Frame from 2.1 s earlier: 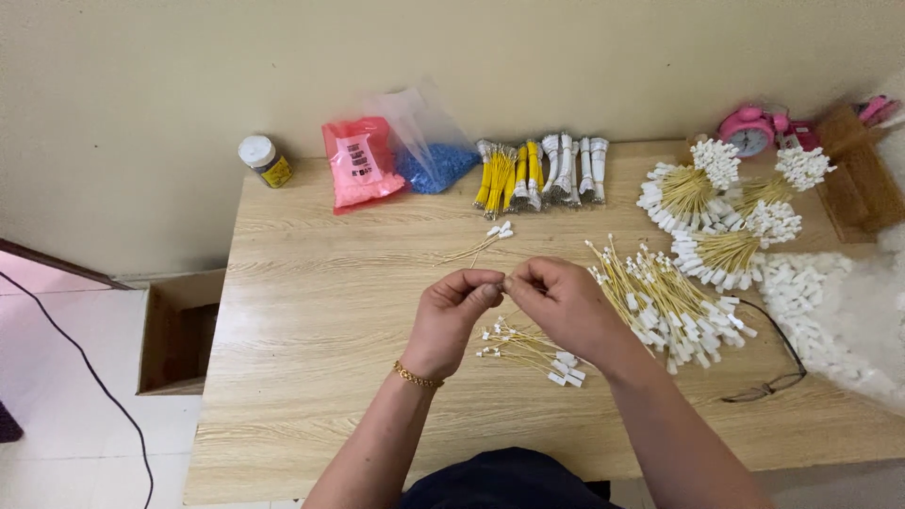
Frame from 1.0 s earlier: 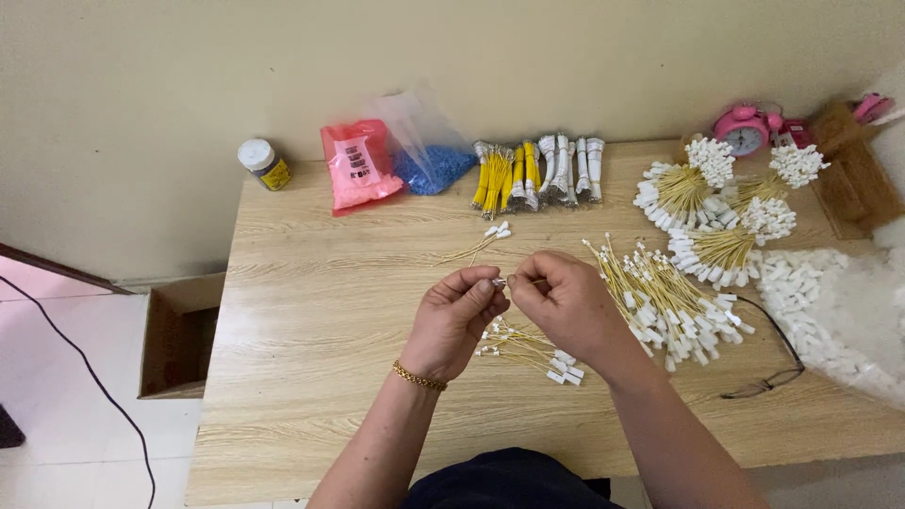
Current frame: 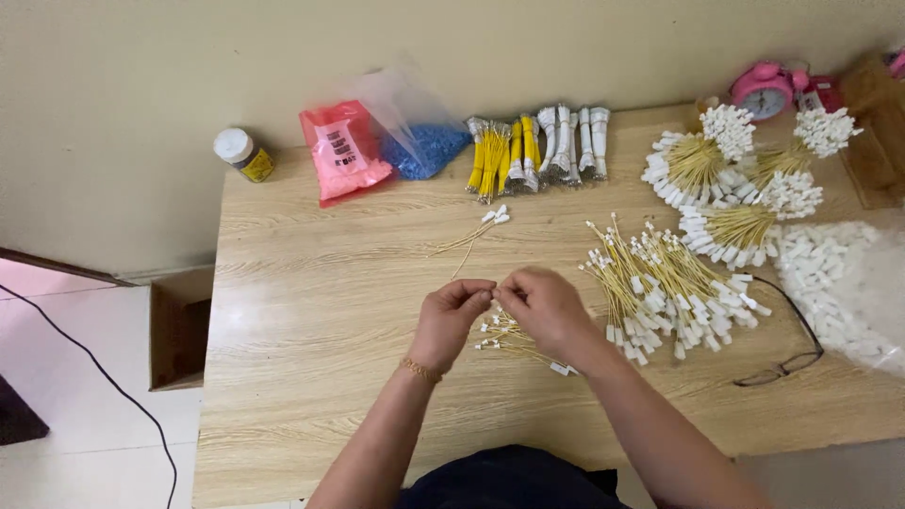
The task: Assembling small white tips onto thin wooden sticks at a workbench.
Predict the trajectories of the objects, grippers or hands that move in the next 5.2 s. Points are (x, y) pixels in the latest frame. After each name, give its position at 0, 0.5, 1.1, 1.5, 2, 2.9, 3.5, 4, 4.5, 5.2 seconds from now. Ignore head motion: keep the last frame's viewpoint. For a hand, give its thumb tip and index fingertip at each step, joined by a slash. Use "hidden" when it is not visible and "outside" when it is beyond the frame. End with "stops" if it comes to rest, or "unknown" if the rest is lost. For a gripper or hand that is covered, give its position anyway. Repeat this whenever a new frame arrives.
yellow wire pair with white connector: (501, 294) (526, 338) hidden hidden hidden hidden hidden hidden hidden hidden
yellow wire pair with white connector: (468, 238) (478, 227) (512, 221) (519, 264) (478, 299) (508, 296) (496, 301) (501, 296) (508, 302) (518, 315)
left hand: (490, 295)/(492, 285) (472, 226)/(468, 233) (514, 230)/(508, 229) (489, 273)/(496, 273) (472, 295)/(473, 294) (448, 316)/(445, 314) (438, 314)/(434, 313) (489, 299)/(486, 289) (467, 291)/(475, 280) (477, 293)/(487, 290)
right hand: (501, 297)/(507, 304) (492, 345)/(502, 340) (527, 219)/(523, 215) (551, 262)/(542, 238) (479, 304)/(481, 292) (508, 287)/(504, 293) (494, 300)/(495, 303) (495, 304)/(498, 302) (502, 301)/(504, 300) (505, 319)/(505, 329)

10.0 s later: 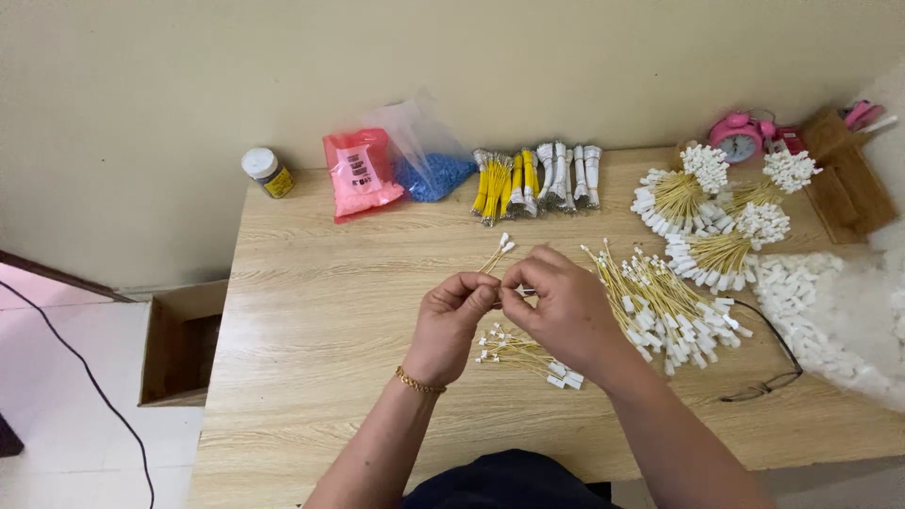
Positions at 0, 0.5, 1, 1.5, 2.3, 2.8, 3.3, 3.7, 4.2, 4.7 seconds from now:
yellow wire pair with white connector: (519, 291) (499, 272) (497, 271) (501, 271) (524, 286) (521, 286) (508, 284) (529, 342) hidden hidden
yellow wire pair with white connector: (493, 259) (493, 259) (493, 259) (493, 259) (493, 259) (493, 259) (493, 259) (493, 259) (504, 227) (534, 218)
small white plastic tip: (496, 288) (484, 264) (481, 265) (482, 269) (500, 280) (502, 283) (501, 283) hidden hidden hidden
left hand: (491, 287)/(495, 281) (470, 264)/(481, 257) (469, 266)/(478, 258) (471, 270)/(480, 260) (490, 279)/(497, 270) (491, 283)/(498, 273) (494, 284)/(499, 275) (476, 287)/(471, 280) (502, 257)/(496, 255) (533, 264)/(518, 220)
right hand: (502, 292)/(508, 295) (493, 279)/(488, 274) (498, 281)/(501, 280) (504, 281)/(504, 281) (519, 283)/(522, 295) (517, 284)/(524, 296) (506, 285)/(511, 289) (500, 347)/(506, 344) (520, 302)/(524, 297) (548, 240)/(537, 232)

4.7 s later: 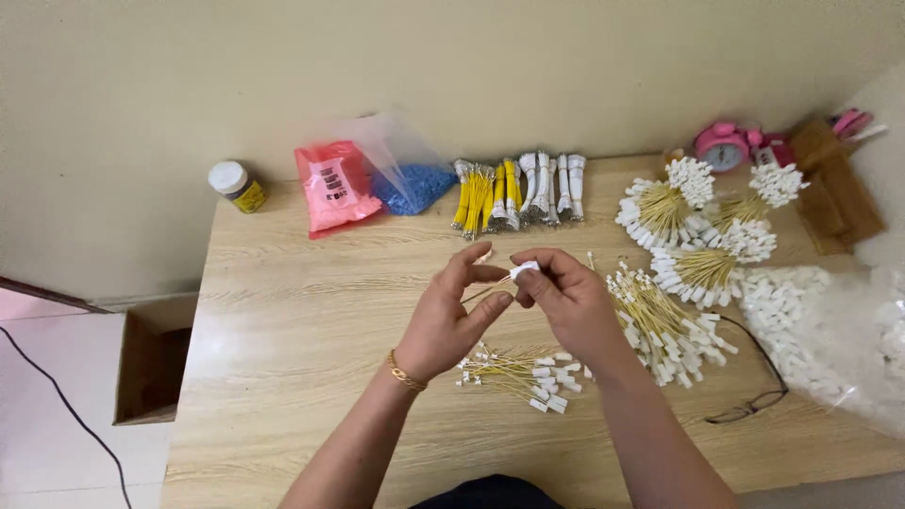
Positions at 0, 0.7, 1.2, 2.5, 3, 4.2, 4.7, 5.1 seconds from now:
yellow wire pair with white connector: (496, 283) (497, 369) (465, 386) (484, 346) (485, 402) (489, 405) (495, 409) (482, 411)
small white plastic tip: hidden hidden hidden (413, 311) (468, 316) (473, 326) (477, 333) (468, 325)
left hand: (509, 299)/(493, 250) (435, 324)/(439, 324) (472, 325)/(472, 327) (414, 311)/(409, 301) (461, 321)/(468, 303) (471, 335)/(469, 317) (477, 340)/(477, 322) (465, 333)/(466, 316)
right hand: (525, 273)/(513, 263) (579, 291)/(565, 275) (475, 332)/(478, 340) (482, 331)/(482, 325) (490, 335)/(492, 333) (487, 342)/(488, 351) (485, 349)/(485, 349) (488, 358)/(486, 359)

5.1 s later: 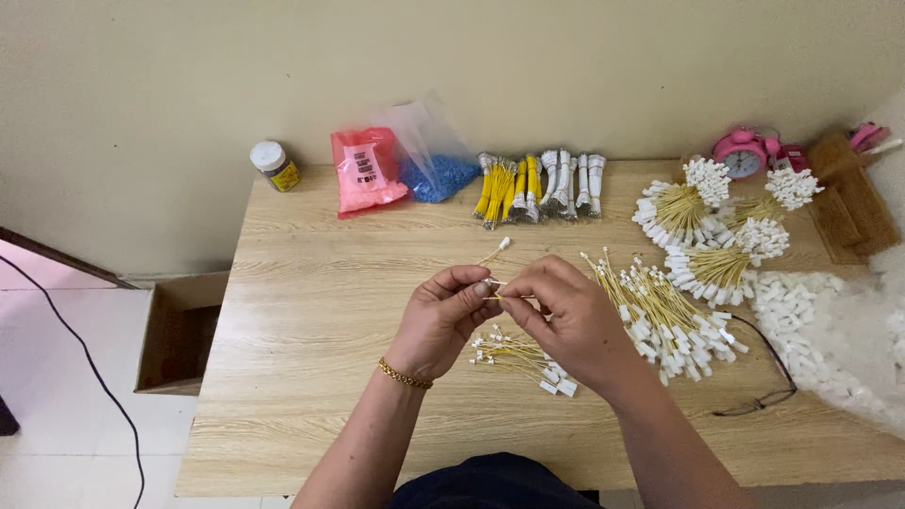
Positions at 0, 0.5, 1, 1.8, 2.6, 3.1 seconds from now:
yellow wire pair with white connector: (509, 290) (522, 291) (520, 291) (517, 289) (514, 355) hidden
yellow wire pair with white connector: (489, 256) (489, 256) (489, 256) (489, 256) (491, 255) (526, 249)
left hand: (484, 288)/(486, 273) (489, 293)/(490, 280) (490, 294)/(493, 280) (494, 292)/(495, 282) (486, 268)/(478, 257) (516, 262)/(516, 263)
right hand: (507, 298)/(505, 299) (517, 287)/(515, 294) (519, 283)/(518, 294) (513, 286)/(517, 294) (492, 363)/(501, 351) (547, 241)/(562, 220)

